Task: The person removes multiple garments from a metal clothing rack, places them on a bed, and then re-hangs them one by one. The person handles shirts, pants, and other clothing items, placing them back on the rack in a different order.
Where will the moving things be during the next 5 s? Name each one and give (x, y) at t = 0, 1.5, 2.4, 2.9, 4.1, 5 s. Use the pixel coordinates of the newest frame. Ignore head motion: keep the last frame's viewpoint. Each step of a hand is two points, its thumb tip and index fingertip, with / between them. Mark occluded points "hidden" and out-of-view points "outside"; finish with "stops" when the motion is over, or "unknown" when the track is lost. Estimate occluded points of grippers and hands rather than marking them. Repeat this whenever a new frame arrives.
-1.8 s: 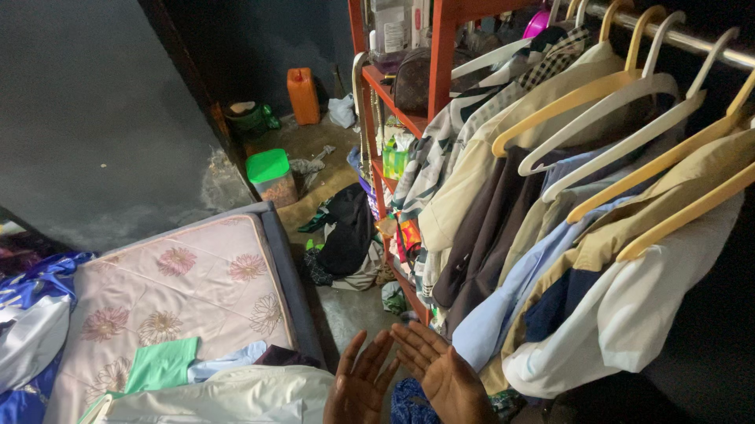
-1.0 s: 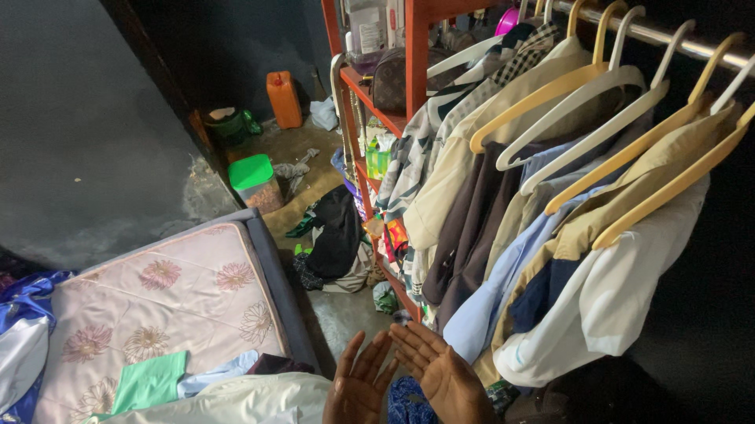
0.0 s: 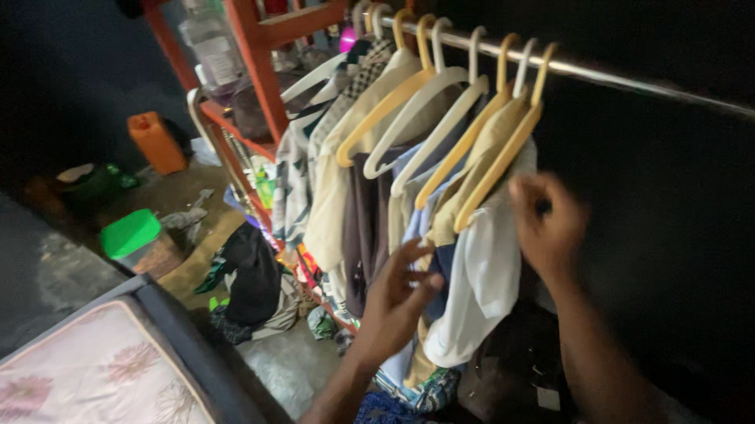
white garment on yellow hanger: (486, 265) (350, 369) outside outside hidden hidden
tan and navy shirt on white hanger: (448, 224) (448, 224) (448, 224) (448, 224) (448, 224) (371, 261)
left hand: (440, 278)/(423, 237) (319, 344)/(295, 339) outside outside (351, 300)/(361, 291) (344, 294)/(341, 280)
right hand: (512, 187)/(514, 182) (344, 290)/(360, 278) outside outside (459, 239)/(458, 237) (388, 229)/(404, 187)

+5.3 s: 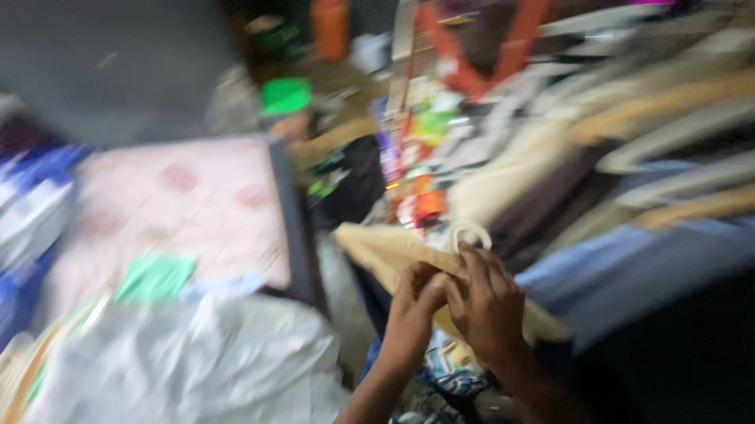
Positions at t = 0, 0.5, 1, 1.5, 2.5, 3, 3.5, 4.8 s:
tan and navy shirt on white hanger: (425, 289) (308, 275) (184, 302) (160, 312) (72, 265) stops
light blue trousers on yellow hanger: (613, 265) (613, 265) (613, 265) (613, 265) (613, 265) (613, 265) (609, 251) (205, 303)
left hand: (442, 280)/(443, 262) (313, 327)/(306, 296) (185, 317)/(168, 300) (89, 339)/(86, 333) (363, 330)/(370, 324) (538, 252)/(542, 228) (587, 264)/(594, 217) (313, 303)/(315, 275)
right hand: (447, 280)/(463, 243) (365, 278)/(367, 256) (242, 223)/(232, 222) (161, 269)/(158, 246) (392, 312)/(385, 308) (665, 247)/(673, 240) outside (336, 250)/(347, 208)

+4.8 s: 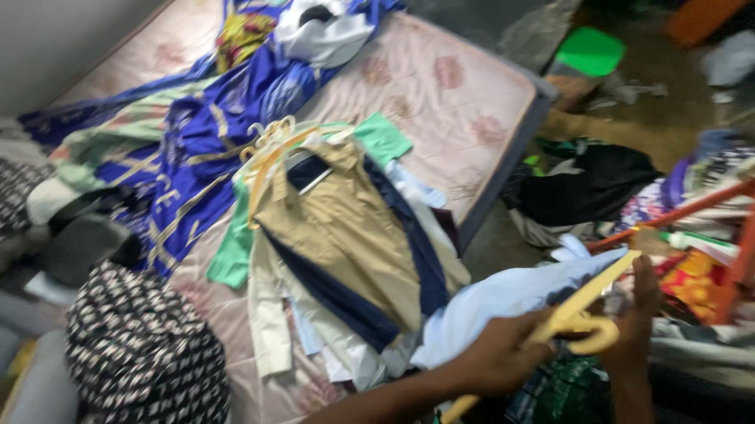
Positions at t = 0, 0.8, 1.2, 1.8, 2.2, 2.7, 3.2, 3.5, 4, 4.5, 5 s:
light blue trousers on yellow hanger: (507, 306) (349, 219) (348, 223) (395, 241) stops
grey and khaki garments on white hanger: outside outside outside outside outside outside outside outside (496, 261) (383, 207) (327, 175)
left hand: (551, 349)/(563, 316) (266, 142)/(256, 137) (360, 262)/(357, 246) (417, 280)/(422, 279) (659, 385)/(670, 389) outside outside (659, 409)/(672, 361) (553, 315)/(547, 280) (357, 183)/(367, 184) (303, 169)/(283, 159)
right hand: (584, 295)/(640, 265) (365, 249)/(372, 225) (403, 259)/(416, 239) (472, 301)/(471, 285) outside outside outside (696, 388)/outside (556, 310)/(555, 307) (412, 242)/(425, 220) (343, 242)/(350, 219)

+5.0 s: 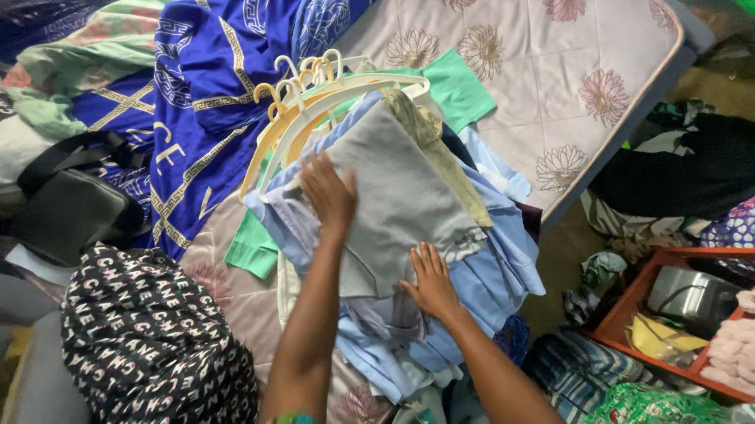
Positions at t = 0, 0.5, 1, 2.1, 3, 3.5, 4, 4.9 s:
grey and khaki garments on white hanger: (395, 200) (385, 225) stops
blue garment on white hanger: outside outside outside outside outside (460, 243) (427, 208) hidden
left hand: (351, 169)/(321, 151) (426, 323)/(414, 301) outside outside outside (363, 167)/(362, 150) (403, 237)/(388, 213) outside
right hand: (401, 283)/(413, 248) (449, 350)/(454, 335) outside unknown

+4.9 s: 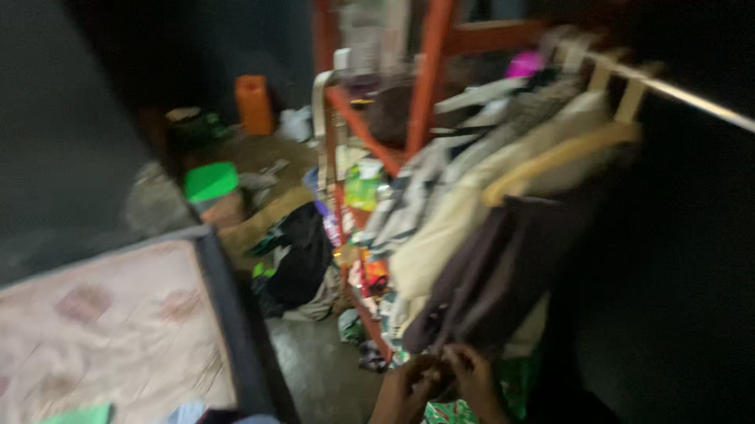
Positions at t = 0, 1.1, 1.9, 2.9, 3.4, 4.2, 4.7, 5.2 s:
dark brown trousers on yellow hanger: (507, 265) (518, 303) (337, 400) outside outside hidden hidden hidden
cream shirt on yellow hanger: (454, 224) (454, 224) (454, 224) (454, 224) (454, 224) (454, 224) (518, 226) (409, 313)
left hand: (437, 375)/(438, 362) (502, 289)/(494, 279) (396, 366)/(391, 353) outside outside (437, 279)/(439, 269) (521, 310)/(522, 288) (409, 315)/(405, 262)
right hand: (449, 351)/(445, 354) (569, 177)/(598, 152) (419, 371)/(404, 349) outside outside (538, 160)/(562, 151) (573, 127)/(599, 100) (416, 274)/(437, 260)

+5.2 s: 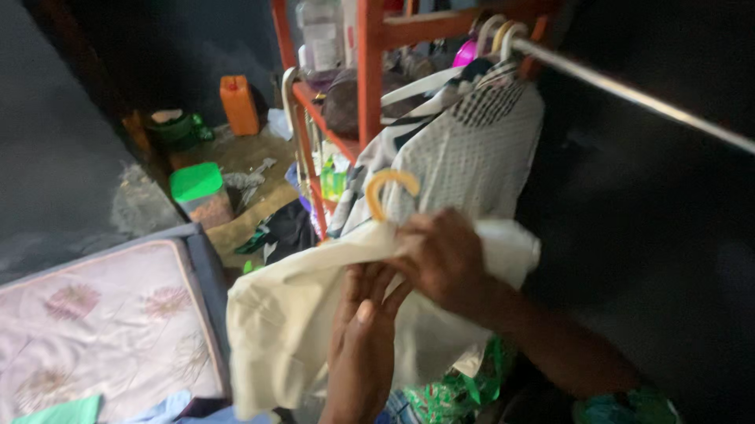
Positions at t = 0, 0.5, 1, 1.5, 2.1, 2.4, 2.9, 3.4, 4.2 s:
cream shirt on yellow hanger: (366, 300) (281, 386) outside outside outside stops
checked-collar shirt on white hanger: (466, 165) (466, 165) (466, 165) (466, 165) (466, 165) (466, 165) (457, 206) (499, 177) (522, 392)
left hand: (370, 304)/(371, 246) (301, 383)/(286, 353) outside outside (303, 404)/(296, 389) (392, 304)/(391, 285) (430, 190)/(411, 155) (448, 205)/(444, 189) (616, 303)/(642, 269)
right hand: (384, 261)/(406, 244) (349, 372)/(343, 361) (233, 396)/(231, 360) outside (366, 304)/(368, 290) (482, 192)/(488, 180) (489, 109)/(507, 80) (538, 142)/(559, 104) outside

